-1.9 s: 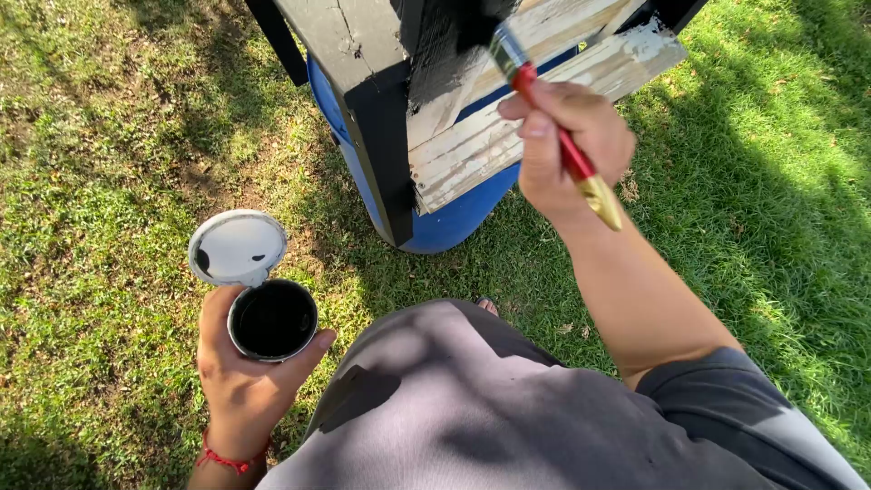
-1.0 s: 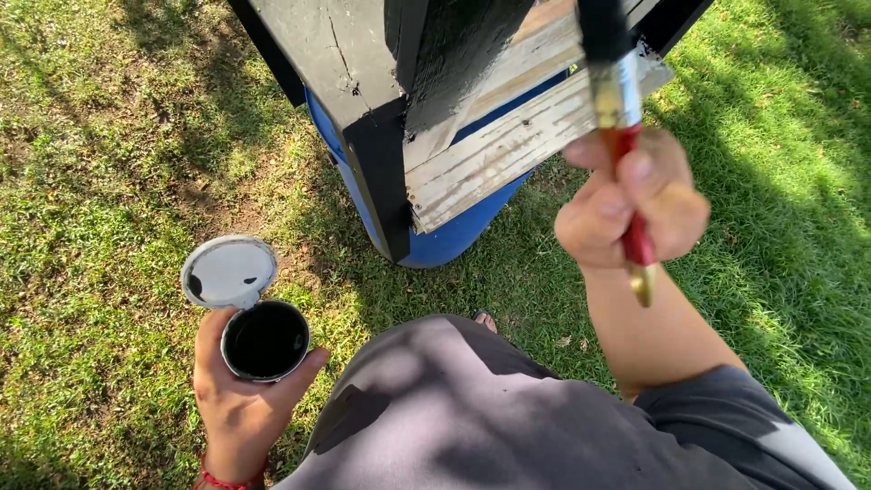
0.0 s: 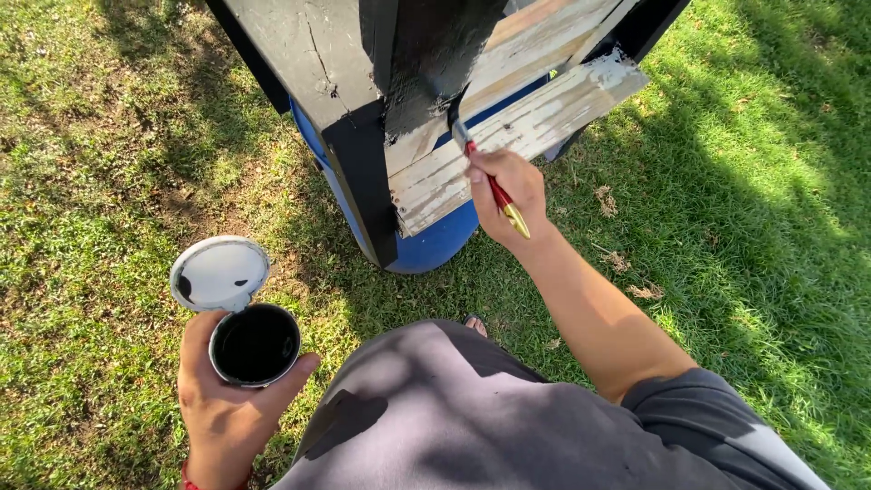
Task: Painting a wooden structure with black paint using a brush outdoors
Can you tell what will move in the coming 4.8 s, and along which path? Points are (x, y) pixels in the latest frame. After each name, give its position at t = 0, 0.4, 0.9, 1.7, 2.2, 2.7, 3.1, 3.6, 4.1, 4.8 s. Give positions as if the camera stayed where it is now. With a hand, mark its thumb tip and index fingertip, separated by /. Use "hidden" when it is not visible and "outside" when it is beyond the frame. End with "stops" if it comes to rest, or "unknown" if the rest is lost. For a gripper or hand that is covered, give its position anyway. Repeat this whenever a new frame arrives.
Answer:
red-handled paintbrush: (483, 169) (525, 100) (505, 178) (487, 161) (459, 188) (527, 163) (513, 135) (485, 170) (530, 142) (579, 71)
black paint jar with white flip lid: (253, 343) (263, 339) (255, 352) (253, 350) (256, 346) (246, 334) (243, 337) (238, 346) (269, 336) (405, 352)
left hand: (310, 359)/(238, 320) (318, 357)/(245, 314) (312, 365)/(243, 321) (316, 367)/(217, 322) (319, 362)/(222, 313) (313, 354)/(204, 303) (309, 354)/(199, 306) (309, 360)/(198, 310) (328, 354)/(235, 305) (458, 352)/(376, 331)
right hand: (475, 170)/(472, 169) (528, 117)/(523, 106) (507, 183)/(493, 178) (490, 162)/(488, 172) (466, 191)/(457, 192) (543, 160)/(527, 166) (527, 129)/(512, 129) (490, 173)/(470, 153) (527, 142)/(529, 144) (581, 84)/(571, 89)

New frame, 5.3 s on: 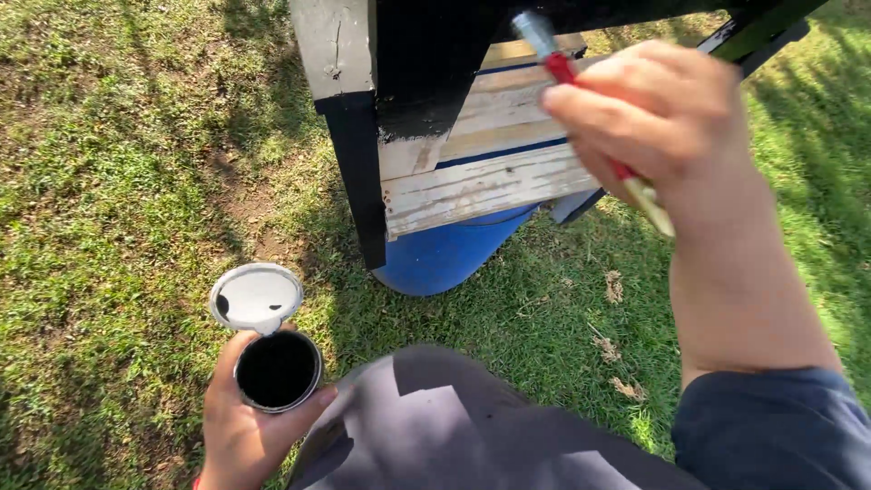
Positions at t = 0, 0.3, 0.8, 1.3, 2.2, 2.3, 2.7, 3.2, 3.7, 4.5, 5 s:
red-handled paintbrush: (569, 84) (479, 157) (562, 176) outside (416, 383) (459, 342) (469, 208) (460, 167) (451, 150) (409, 192) (420, 171)
black paint jar with white flip lid: (276, 369) (245, 406) (239, 441) (249, 445) (281, 404) (290, 403) (253, 418) (239, 431) (233, 430) (223, 430) (212, 442)
left hand: (328, 392)/(275, 338) (294, 438)/(233, 375) (287, 474)/(228, 403) (277, 433)/(214, 393) (306, 410)/(258, 364) (314, 416)/(265, 362) (292, 440)/(234, 381) (277, 450)/(217, 392) (272, 450)/(211, 394) (264, 450)/(200, 400) (255, 461)/(190, 408)
right hand: (547, 108)/(552, 102) (478, 185)/(478, 188) (555, 192)/(525, 202) outside (434, 399)/(429, 361) (491, 359)/(477, 330) (473, 225)/(452, 202) (459, 175)/(443, 162) (455, 164)/(444, 158) (417, 206)/(413, 199) (423, 181)/(412, 177)

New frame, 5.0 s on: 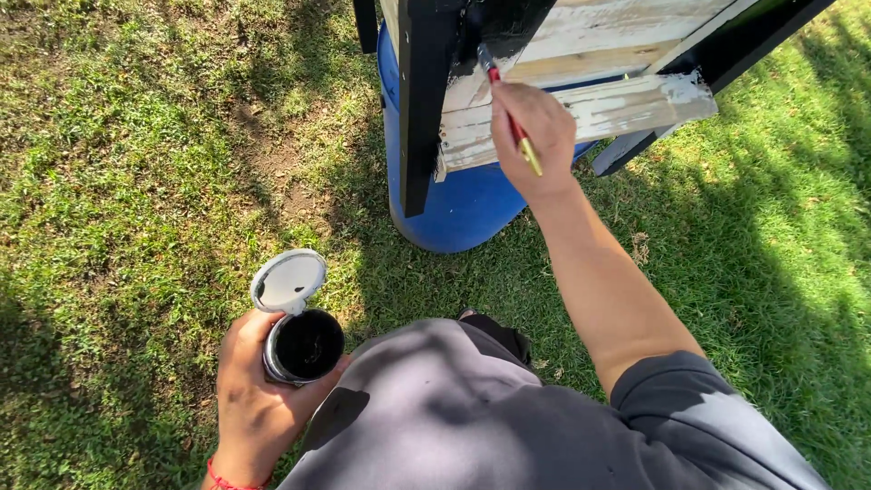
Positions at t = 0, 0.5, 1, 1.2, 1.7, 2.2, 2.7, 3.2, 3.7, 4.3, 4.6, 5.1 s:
red-handled paintbrush: (499, 93) (471, 139) (508, 114) (485, 127) (499, 87) (507, 77) (504, 135) (478, 118) (463, 108) (460, 118) (436, 121) (442, 123)
black paint jar with white flip lid: (303, 346) (293, 350) (285, 344) (285, 347) (284, 348) (278, 351) (278, 355) (282, 359) (271, 356) (259, 362) (260, 363) (249, 352)
left hand: (340, 365)/(284, 314) (330, 367)/(270, 317) (327, 361)/(268, 315) (326, 362)/(269, 318) (326, 364)/(270, 321) (319, 371)/(262, 322) (318, 374)/(263, 328) (321, 377)/(265, 333) (311, 373)/(250, 330) (297, 380)/(247, 337) (295, 384)/(244, 338) (285, 371)/(233, 328)
right hand: (500, 103)/(491, 98) (471, 142)/(467, 135) (505, 124)/(503, 117) (486, 137)/(483, 128) (496, 105)/(494, 93) (500, 92)/(489, 85) (504, 132)/(495, 136) (476, 130)/(470, 124) (452, 129)/(455, 115) (455, 137)/(449, 140) (438, 138)/(428, 128) (436, 142)/(439, 134)

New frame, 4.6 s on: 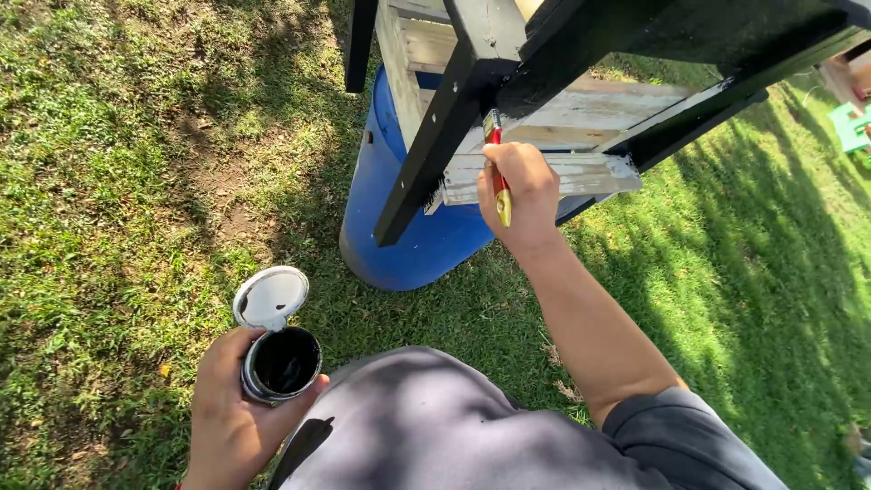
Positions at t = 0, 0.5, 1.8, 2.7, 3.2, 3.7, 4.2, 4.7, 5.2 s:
red-handled paintbrush: (495, 150) (491, 154) (493, 149) (478, 119) (460, 151) (461, 143) (471, 122) (492, 124) (492, 136)
black paint jar with white flip lid: (282, 363) (271, 351) (295, 140) (241, 87) (219, 67) (207, 54) (210, 51) (216, 54) (218, 59)
left hand: (319, 386)/(265, 337) (308, 373)/(255, 325) (309, 175)/(298, 116) (250, 132)/(257, 82) (226, 117)/(238, 44) (216, 105)/(220, 29) (215, 100)/(224, 23) (221, 104)/(230, 26) (222, 108)/(231, 31)
right hand: (493, 164)/(489, 154) (483, 168)/(487, 162) (481, 158)/(484, 154) (466, 122)/(475, 109) (456, 152)/(456, 133) (459, 141)/(456, 128) (466, 122)/(470, 108) (475, 119)/(481, 109) (477, 132)/(481, 121)

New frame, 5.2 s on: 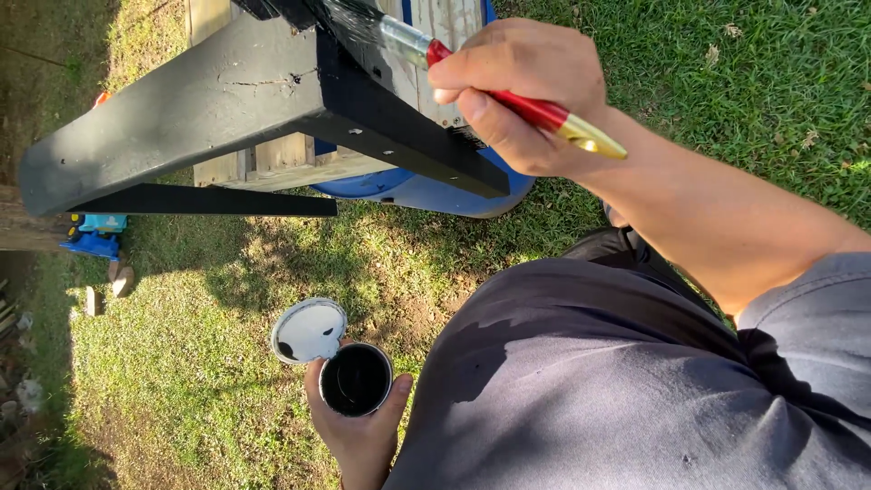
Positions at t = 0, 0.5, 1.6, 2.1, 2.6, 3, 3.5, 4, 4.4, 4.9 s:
red-handled paintbrush: (463, 71) (503, 17) outside outside outside outside outside outside outside outside
black paint jar with white flip lid: (355, 378) (400, 365) (642, 154) (656, 171) (601, 129) (601, 100) (606, 76) (567, 108) (584, 155) (583, 165)
left hand: (405, 378)/(324, 362) (455, 360)/(370, 341) (700, 110)/(593, 148) (709, 124)/(611, 164) (615, 108)/(556, 134) (593, 94)/(548, 102) (597, 69)/(552, 84) (593, 94)/(529, 117) (621, 124)/(545, 164) (621, 134)/(547, 175)
right hand: (458, 100)/(434, 89) (506, 1)/(484, 17) outside outside outside outside outside outside outside outside

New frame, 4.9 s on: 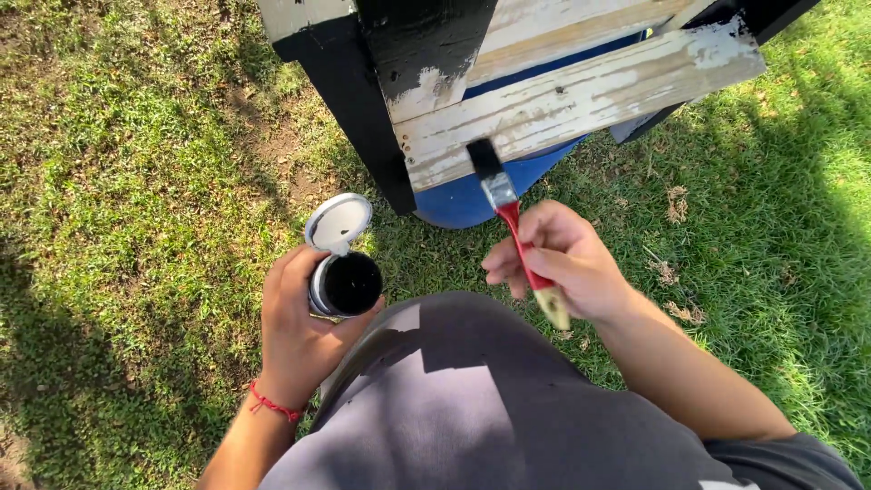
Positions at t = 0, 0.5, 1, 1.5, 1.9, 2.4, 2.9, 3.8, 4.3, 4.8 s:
red-handled paintbrush: (513, 223) (468, 135) (453, 142) (485, 141) (487, 123) (520, 138) (523, 140) (526, 136) (540, 146) (499, 169)
black paint jar with white flip lid: (346, 284) (302, 270) (249, 259) (296, 264) (318, 264) (295, 270) (306, 261) (305, 266) (307, 272) (310, 272)
left hand: (383, 306)/(325, 258) (337, 293)/(279, 242) (282, 285)/(231, 227) (332, 283)/(271, 236) (358, 281)/(288, 243) (337, 283)/(267, 246) (348, 278)/(279, 238) (346, 281)/(280, 243) stops
right hand: (531, 249)/(519, 236) (476, 164)/(465, 136) (459, 163)/(432, 147) (498, 169)/(463, 155) (500, 149)/(458, 133) (526, 161)/(492, 143) (532, 159)/(502, 144) (531, 154)/(499, 143) (548, 167)/(510, 152) (501, 168)/(479, 170)

